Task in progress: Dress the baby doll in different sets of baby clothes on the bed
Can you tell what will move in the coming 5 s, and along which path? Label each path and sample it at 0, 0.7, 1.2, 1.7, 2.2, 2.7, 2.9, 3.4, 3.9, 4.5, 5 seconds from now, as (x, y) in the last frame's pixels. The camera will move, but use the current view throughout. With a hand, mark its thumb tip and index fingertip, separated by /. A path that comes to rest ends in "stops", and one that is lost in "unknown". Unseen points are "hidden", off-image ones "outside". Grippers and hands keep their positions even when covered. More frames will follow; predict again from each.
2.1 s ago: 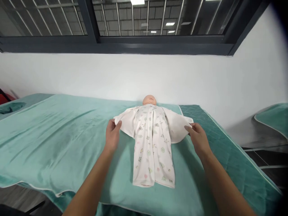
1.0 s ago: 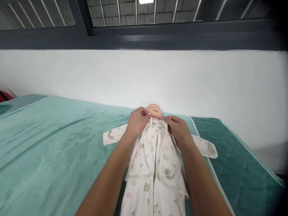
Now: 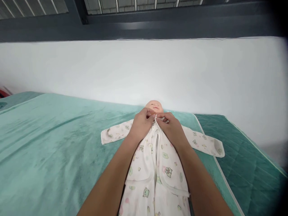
white printed button-up baby shirt: (154, 152) (155, 153) (155, 155) (157, 157) (158, 155) (158, 156) (158, 156) (158, 155) (158, 158) stops
left hand: (156, 115)/(156, 114) (152, 119)/(157, 119) (152, 132)/(154, 131) (158, 128)/(158, 132) (160, 129)/(160, 131) (161, 131)/(161, 130) (163, 132)/(162, 128) (158, 133)/(159, 129) (159, 153)/(157, 156) (162, 152)/(160, 152) (165, 152)/(159, 151)
right hand: (158, 119)/(156, 117) (162, 119)/(159, 121) (159, 137)/(162, 137) (163, 135)/(163, 133) (167, 132)/(164, 128) (160, 136)/(162, 131) (159, 137)/(162, 132) (163, 145)/(163, 134) (163, 151)/(168, 162) (167, 151)/(164, 149) (161, 158)/(162, 152)

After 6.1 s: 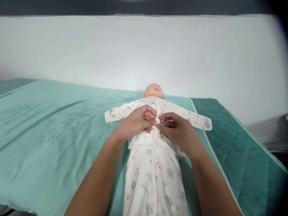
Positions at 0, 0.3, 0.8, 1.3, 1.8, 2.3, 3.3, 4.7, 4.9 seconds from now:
left hand: (157, 123)/(157, 117) (156, 124)/(157, 118) (157, 122)/(155, 120) (160, 121)/(158, 124) (158, 120)/(157, 122) (159, 119)/(157, 122) (158, 120)/(158, 123) (159, 120)/(157, 124) (157, 116)/(155, 121)
right hand: (159, 125)/(160, 121) (159, 126)/(160, 122) (158, 124)/(159, 121) (158, 123)/(159, 121) (158, 124)/(160, 121) (158, 123)/(160, 121) (159, 122)/(160, 121) (161, 121)/(161, 120) (165, 117)/(165, 118)

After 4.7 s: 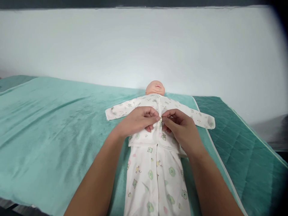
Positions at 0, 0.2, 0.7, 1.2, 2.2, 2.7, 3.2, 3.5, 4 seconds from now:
left hand: (161, 118)/(159, 122) (159, 114)/(157, 119) (155, 109)/(156, 113) (156, 110)/(157, 113) (111, 119)/(110, 110) (105, 116)/(106, 108) (103, 117)/(106, 113) (100, 123)/(102, 112) outside/(132, 215)
right hand: (163, 118)/(163, 118) (168, 115)/(167, 116) (171, 117)/(165, 116) (170, 119)/(163, 119) (204, 124)/(202, 121) (206, 123)/(205, 118) (206, 121)/(209, 114) (201, 148)/(203, 132) outside

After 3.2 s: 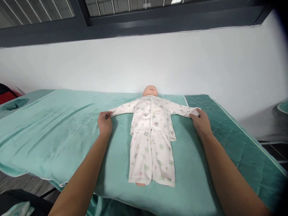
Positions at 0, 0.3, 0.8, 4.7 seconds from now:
left hand: (111, 115)/(113, 112) (109, 119)/(110, 111) (133, 184)/(134, 175) outside/(132, 206)
right hand: (191, 113)/(195, 108) (182, 130)/(183, 119) (170, 186)/(169, 178) outside/(167, 171)

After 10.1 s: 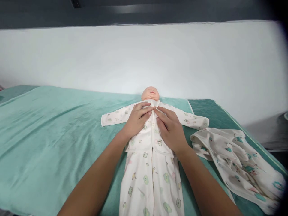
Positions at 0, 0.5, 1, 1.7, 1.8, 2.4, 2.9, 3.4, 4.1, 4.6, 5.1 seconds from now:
white printed button-up baby shirt: (152, 127) (152, 126) (153, 126) (154, 127) (154, 127) (154, 127) (154, 127) (169, 119) (171, 121) (175, 121) (125, 124)
left hand: (151, 112)/(158, 108) (150, 112)/(156, 108) (149, 114)/(154, 113) (154, 124)/(153, 126) (154, 124)/(153, 126) (155, 127)/(155, 123) (155, 126)/(156, 124) (133, 106)/(132, 106) (130, 109)/(136, 105) (128, 110)/(132, 103) (124, 110)/(126, 105)
right hand: (159, 120)/(153, 109) (158, 119)/(153, 110) (163, 117)/(161, 115) (156, 126)/(156, 125) (157, 124)/(156, 125) (157, 122)/(155, 124) (155, 123)/(156, 124) (173, 113)/(175, 109) (172, 116)/(168, 108) (174, 110)/(171, 108) (162, 105)/(159, 100)

